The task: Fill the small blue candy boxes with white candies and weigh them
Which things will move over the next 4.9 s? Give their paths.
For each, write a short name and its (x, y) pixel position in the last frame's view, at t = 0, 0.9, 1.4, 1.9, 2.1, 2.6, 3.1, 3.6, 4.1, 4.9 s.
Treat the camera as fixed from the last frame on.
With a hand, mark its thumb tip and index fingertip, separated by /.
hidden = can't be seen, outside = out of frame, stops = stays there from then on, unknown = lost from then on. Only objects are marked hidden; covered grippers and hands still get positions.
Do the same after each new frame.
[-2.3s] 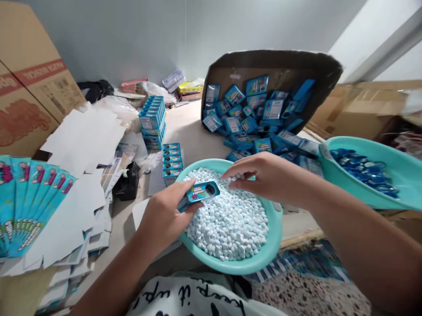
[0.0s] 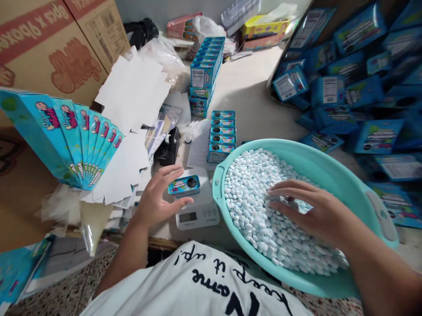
small blue candy box: (184, 186) (185, 184) (293, 201) (282, 191) (280, 187) (278, 191) (221, 184) (187, 179) stops
left hand: (189, 198)/(183, 171) (188, 192)/(181, 175) (303, 214)/(293, 185) (293, 204)/(284, 178) (289, 201)/(278, 173) (292, 203)/(281, 179) unknown
right hand: (269, 200)/(265, 199) (281, 201)/(275, 205) (355, 188)/(335, 186) (318, 197)/(301, 182) (321, 193)/(320, 176) (334, 192)/(320, 193) (268, 197)/(265, 177) (270, 190)/(272, 187) (279, 178)/(282, 180) (281, 178)/(283, 179)

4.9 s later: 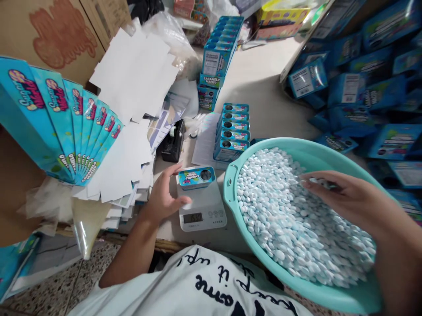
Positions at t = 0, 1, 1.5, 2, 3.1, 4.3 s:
small blue candy box: (196, 178) (210, 171) (219, 172) (227, 170) (233, 162) (233, 162)
left hand: (189, 199)/(180, 164) (199, 186)/(205, 176) (211, 175)/(214, 166) (217, 174)/(213, 167) (235, 125)/(222, 125) (239, 170)/(248, 125)
right hand: (298, 181)/(297, 181) (323, 181)/(309, 175) (339, 173)/(328, 172) (346, 156)/(329, 155) (353, 152)/(327, 150) (356, 153)/(328, 148)

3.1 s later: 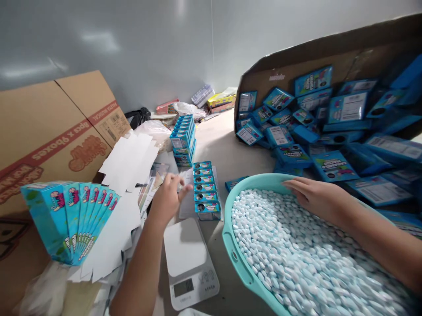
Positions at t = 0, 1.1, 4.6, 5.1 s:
left hand: (193, 185)/(187, 185) (212, 219)/(211, 178) unknown

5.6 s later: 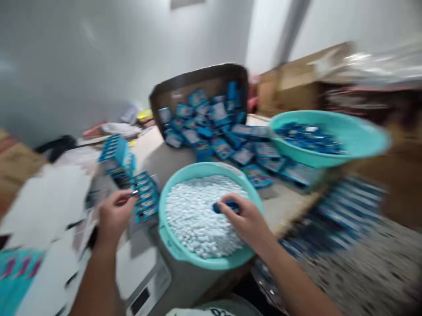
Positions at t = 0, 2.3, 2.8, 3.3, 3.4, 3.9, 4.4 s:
handful of dark blue lids: (226, 207) hidden hidden (236, 202) (233, 203) (228, 211) (235, 206)

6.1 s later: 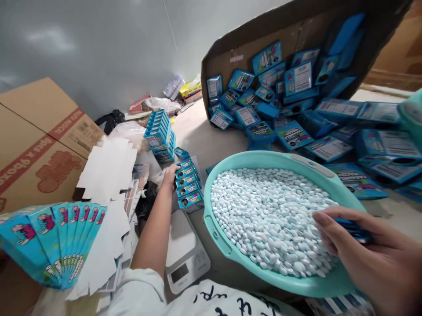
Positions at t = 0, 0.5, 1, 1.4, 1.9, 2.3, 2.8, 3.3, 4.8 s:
handful of dark blue lids: (351, 230) (334, 230) (285, 237) (297, 242) (328, 244) (329, 243) (327, 238) (328, 238) (306, 258)
left hand: (179, 160)/(181, 161) (177, 164)/(174, 162) (315, 260)/(310, 226) (300, 243)/(288, 220) (172, 169)/(175, 168) (181, 174)/(182, 177) (179, 176)/(183, 177) (182, 172)/(179, 169) (263, 233)/(264, 223)
right hand: (308, 211)/(315, 216) (297, 216)/(302, 220) (288, 243)/(272, 231) (289, 239)/(272, 227) (306, 233)/(292, 224) (306, 231)/(296, 222) (303, 229)/(296, 220) (301, 227)/(295, 218) (284, 242)/(273, 241)

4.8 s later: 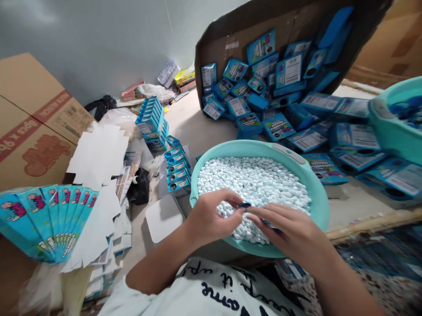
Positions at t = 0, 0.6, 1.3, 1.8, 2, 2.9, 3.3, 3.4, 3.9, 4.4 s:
handful of dark blue lids: (270, 226) (288, 217) (284, 212) (287, 211) (273, 217) (249, 219) stops
left hand: (238, 207)/(240, 199) (173, 167)/(167, 158) unknown
right hand: (255, 215)/(246, 214) (266, 205)/(260, 205) (259, 202)/(259, 198) (262, 204)/(263, 198) (251, 207)/(248, 198) (233, 210)/(225, 198) (233, 210)/(226, 201) (234, 210)/(225, 204) (235, 212)/(228, 213) (233, 211)/(228, 212)

